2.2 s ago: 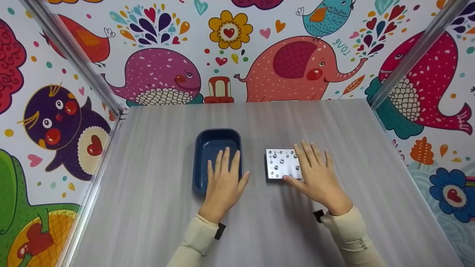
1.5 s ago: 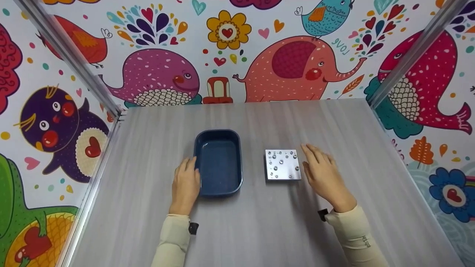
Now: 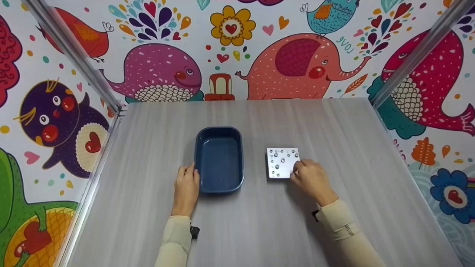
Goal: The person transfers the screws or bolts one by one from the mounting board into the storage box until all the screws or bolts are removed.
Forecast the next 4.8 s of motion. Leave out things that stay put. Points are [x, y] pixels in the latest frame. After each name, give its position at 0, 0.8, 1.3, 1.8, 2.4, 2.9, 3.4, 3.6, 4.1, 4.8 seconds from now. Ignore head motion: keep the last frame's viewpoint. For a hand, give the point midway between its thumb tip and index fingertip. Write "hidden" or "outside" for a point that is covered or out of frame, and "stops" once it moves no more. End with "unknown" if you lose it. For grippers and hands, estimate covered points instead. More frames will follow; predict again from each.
silver screw: [292, 173] [250, 164] [238, 168] [201, 169] stops
silver screw: [283, 160] [283, 160] [283, 160] [283, 160] [283, 160] [283, 160] [284, 159] [283, 158] [263, 158] [205, 185]
right hand: [295, 175] [253, 165] [240, 170] [255, 164] [283, 162] [285, 164] [285, 161] [284, 159] [263, 158] [242, 165]

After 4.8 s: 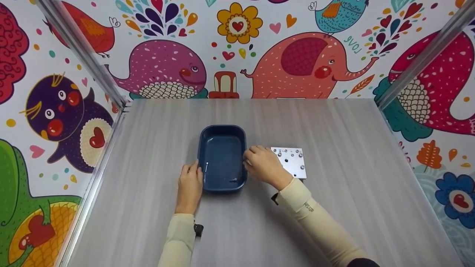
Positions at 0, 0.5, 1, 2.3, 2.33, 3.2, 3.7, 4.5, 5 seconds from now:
silver screw: [297, 151] [297, 151] hidden [298, 149] [298, 149] [244, 157] [220, 161] stops
right hand: [246, 164] [261, 159] [292, 151] [300, 150] [299, 150] [246, 161] [243, 164] [279, 159] [279, 163]

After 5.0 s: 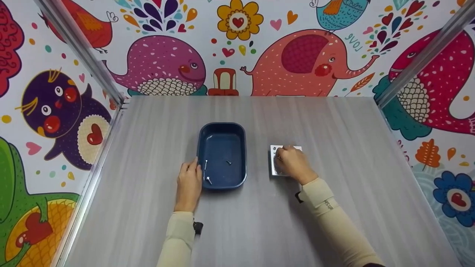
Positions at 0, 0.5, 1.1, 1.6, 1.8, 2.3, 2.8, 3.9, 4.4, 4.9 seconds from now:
silver screw: [276, 158] [275, 157] [276, 154] [254, 157] [245, 160] [215, 163] stops
right hand: [278, 161] [278, 160] [277, 156] [255, 158] [248, 160] [249, 161] [269, 151] [286, 151] [289, 147] [281, 145]

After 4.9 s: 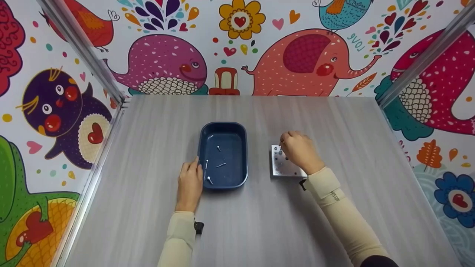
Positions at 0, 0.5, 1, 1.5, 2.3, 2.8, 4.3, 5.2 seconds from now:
silver screw: [281, 144] [252, 148] [245, 152] [211, 160] stops
silver screw: [275, 148] [275, 148] [275, 148] [275, 148] [275, 148] [277, 146] [268, 145] [215, 173]
right hand: [282, 145] [254, 149] [246, 155] [250, 152] [276, 145] [276, 149] [269, 148] [246, 154]

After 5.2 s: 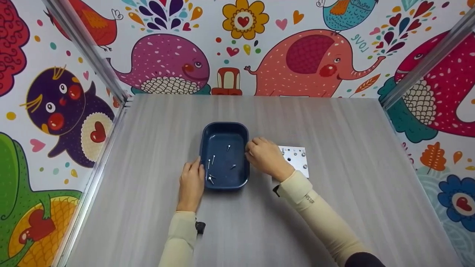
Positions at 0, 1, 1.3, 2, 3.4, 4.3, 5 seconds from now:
silver screw: [278, 171] [278, 171] [278, 171] [280, 169] [268, 165] [241, 154] [241, 154]
right hand: [248, 155] [278, 155] [281, 163] [281, 172] [272, 165] [250, 163] [266, 164]

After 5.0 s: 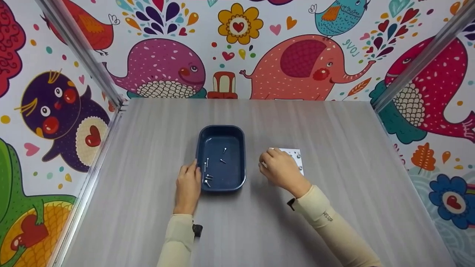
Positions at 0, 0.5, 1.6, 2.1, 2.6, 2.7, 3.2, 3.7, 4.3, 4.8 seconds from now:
silver screw: [280, 175] [280, 175] [280, 174] [281, 172] [262, 166] [257, 165] [242, 166] [231, 177] stops
right hand: [262, 166] [283, 168] [283, 177] [285, 172] [265, 166] [260, 165] [245, 165] [250, 163] [275, 155] [290, 155]

